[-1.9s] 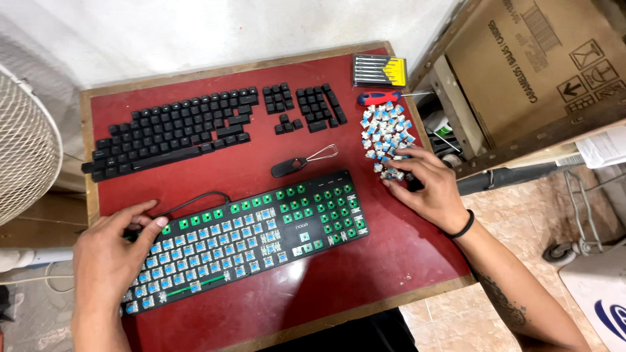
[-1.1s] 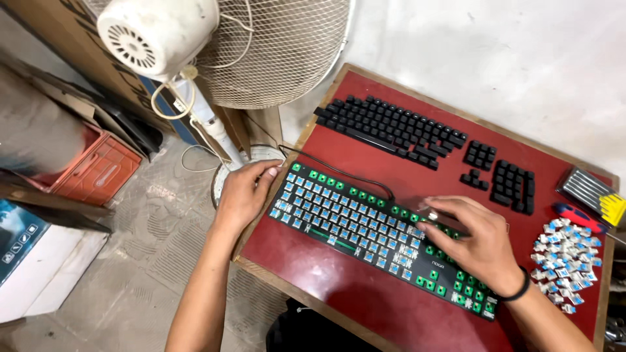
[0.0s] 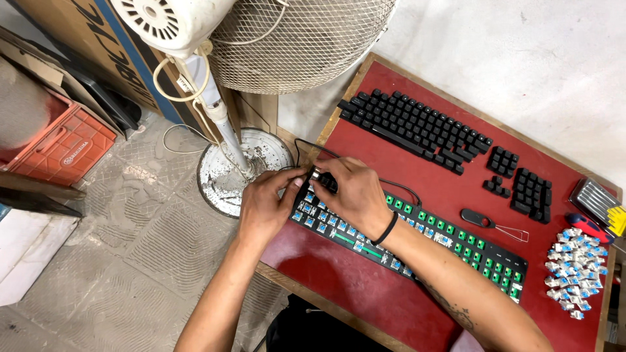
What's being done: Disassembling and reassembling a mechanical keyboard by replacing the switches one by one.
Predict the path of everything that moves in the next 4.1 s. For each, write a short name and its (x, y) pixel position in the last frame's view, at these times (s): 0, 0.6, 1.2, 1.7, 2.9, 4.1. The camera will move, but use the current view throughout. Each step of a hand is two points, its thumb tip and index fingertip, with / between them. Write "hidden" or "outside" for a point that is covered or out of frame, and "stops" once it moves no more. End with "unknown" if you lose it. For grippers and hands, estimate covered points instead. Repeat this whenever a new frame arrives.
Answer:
black switch puller with metal tips: (325, 181) (366, 184) (609, 308) (599, 294) (367, 185) (335, 185)
blue and white key switch: hidden (355, 179) (577, 281) (583, 272) hidden hidden
right hand: (314, 182)/(317, 165) (354, 187)/(362, 168) (577, 289)/(599, 283) (575, 281)/(594, 276) (355, 189)/(354, 167) (326, 185)/(327, 169)

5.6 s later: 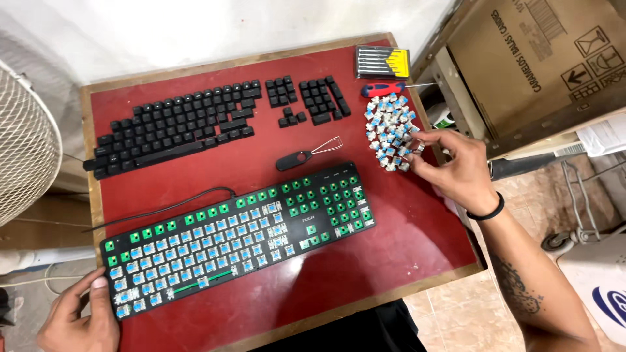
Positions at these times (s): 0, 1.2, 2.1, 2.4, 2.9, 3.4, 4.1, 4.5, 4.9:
black switch puller with metal tips: (430, 151) (268, 201) (130, 254) (130, 254) (198, 218) (429, 166) (442, 163) (341, 178) (180, 226)
blue and white key switch: (137, 252) (137, 252) (130, 253) (128, 253) (188, 219) (404, 163) (412, 181) hidden hidden
left hand: (99, 280)/(98, 269) (91, 283)/(98, 272) (83, 286)/(87, 275) (82, 286)/(89, 273) (91, 283)/(97, 270) (96, 280)/(94, 269) (93, 280)/(94, 270) (94, 284)/(99, 273) (79, 287)/(87, 275)
right hand: (409, 155)/(416, 140) (256, 214)/(244, 194) (125, 262)/(107, 251) (122, 264)/(105, 252) (188, 224)/(181, 212) (409, 166)/(418, 154) (419, 166)/(428, 145) (327, 194)/(323, 168) (173, 241)/(155, 222)

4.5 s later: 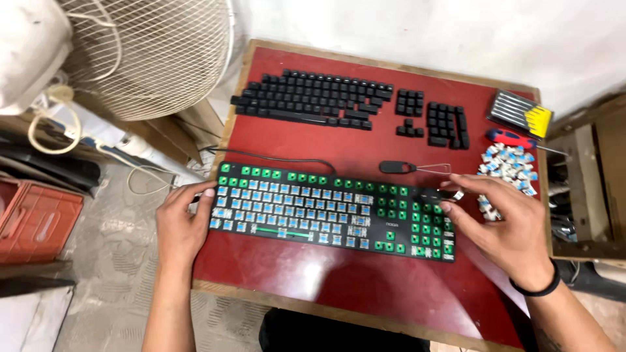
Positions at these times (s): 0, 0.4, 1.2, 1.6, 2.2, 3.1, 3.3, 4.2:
black switch puller with metal tips: (466, 198) (307, 175) (256, 181) (257, 179) (417, 186) (557, 242) (556, 244) (339, 168)
blue and white key switch: (253, 185) (253, 185) (253, 180) (251, 178) (395, 182) (525, 230) (523, 232) hidden
left hand: (209, 191)/(215, 185) (201, 188)/(209, 182) (202, 186)/(208, 179) (202, 187)/(209, 179) (206, 189)/(213, 181) (202, 185)/(199, 178) (201, 185)/(198, 178) (203, 188)/(210, 182)
right hand: (443, 206)/(452, 181) (294, 185)/(290, 162) (245, 186)/(241, 168) (246, 183)/(243, 167) (394, 186)/(406, 171) (535, 235)/(548, 225) (536, 238)/(549, 225) (323, 180)/(325, 155)

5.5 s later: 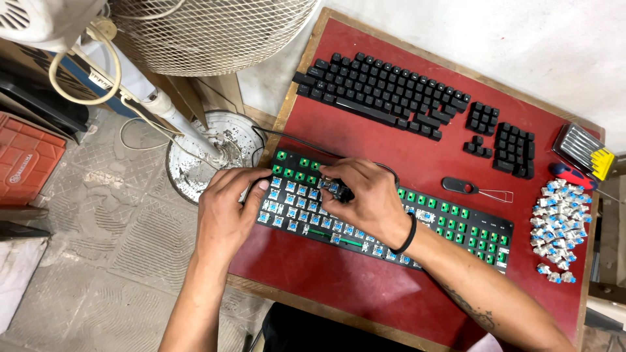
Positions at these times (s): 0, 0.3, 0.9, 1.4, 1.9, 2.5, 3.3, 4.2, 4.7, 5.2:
black switch puller with metal tips: (339, 191) (347, 187) (548, 245) (616, 299) outside (527, 232) (352, 190) (385, 197) (582, 262) (594, 283)
blue and white key switch: (324, 183) (328, 180) (513, 231) (575, 278) hidden hidden hidden hidden hidden hidden
blue and white key switch: (335, 188) (335, 188) (335, 188) (335, 188) (335, 188) (335, 188) (335, 188) (364, 192) (540, 241) (562, 263)
left hand: (264, 181)/(271, 173) (267, 182)/(274, 173) (260, 181)/(264, 170) (252, 174)/(249, 164) (261, 178)/(256, 169) (268, 183)/(279, 177) (268, 182)/(272, 172) (271, 187)/(274, 172) (264, 180)/(265, 169) (247, 172)/(241, 162)
right hand: (323, 188)/(324, 172) (332, 186)/(333, 170) (524, 240)/(542, 228) (596, 287)/(611, 276) (605, 284)/outside (495, 225)/(510, 201) (339, 193)/(334, 172) (369, 198)/(374, 182) (552, 248)/(572, 238) (570, 270)/(591, 263)

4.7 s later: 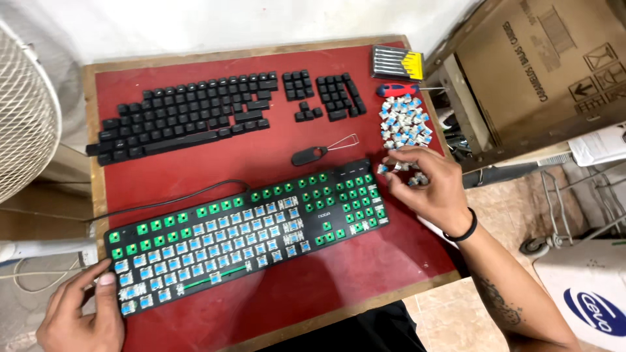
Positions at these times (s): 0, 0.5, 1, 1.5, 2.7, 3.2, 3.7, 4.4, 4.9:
black switch puller with metal tips: (410, 172) (439, 177) (440, 176) (322, 193) (200, 232) (247, 203) (441, 156) (448, 163) (369, 167)
blue and white key switch: (383, 169) (418, 172) hidden hidden hidden hidden hidden hidden hidden
blue and white key switch: (199, 230) (199, 230) (199, 230) (199, 230) (195, 229) (234, 204) (421, 145) hidden hidden
left hand: (107, 273)/(104, 261) (96, 271)/(89, 264) (98, 276)/(100, 264) (92, 277)/(102, 263) (89, 278)/(96, 266) (95, 276)/(102, 263) (98, 274)/(99, 262) (94, 275)/(94, 264) (97, 279)/(105, 266)
right hand: (387, 173)/(392, 156) (420, 177)/(428, 162) (420, 176)/(427, 159) (307, 203)/(301, 185) (192, 236)/(177, 225) (236, 212)/(226, 197) (420, 156)/(427, 140) (432, 166)/(435, 149) (353, 175)/(349, 155)

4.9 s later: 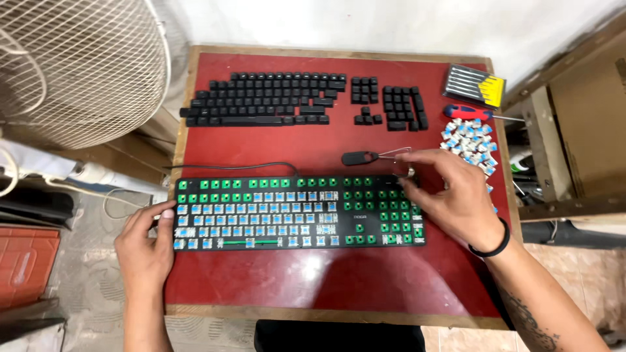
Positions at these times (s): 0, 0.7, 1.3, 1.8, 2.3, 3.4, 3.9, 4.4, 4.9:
black switch puller with metal tips: (421, 176) (263, 192) (265, 194) (329, 185) (514, 172) (544, 171) (385, 177) (279, 190) (280, 195)
blue and white key switch: (258, 198) (258, 198) (259, 193) (320, 187) (490, 162) hidden hidden hidden hidden
right hand: (402, 180)/(403, 159) (254, 199)/(242, 179) (253, 200)/(249, 184) (319, 190)/(322, 177) (493, 169)/(508, 156) (518, 168)/(533, 151) (363, 183)/(368, 162) (267, 202)/(258, 180) (270, 201)/(266, 185)

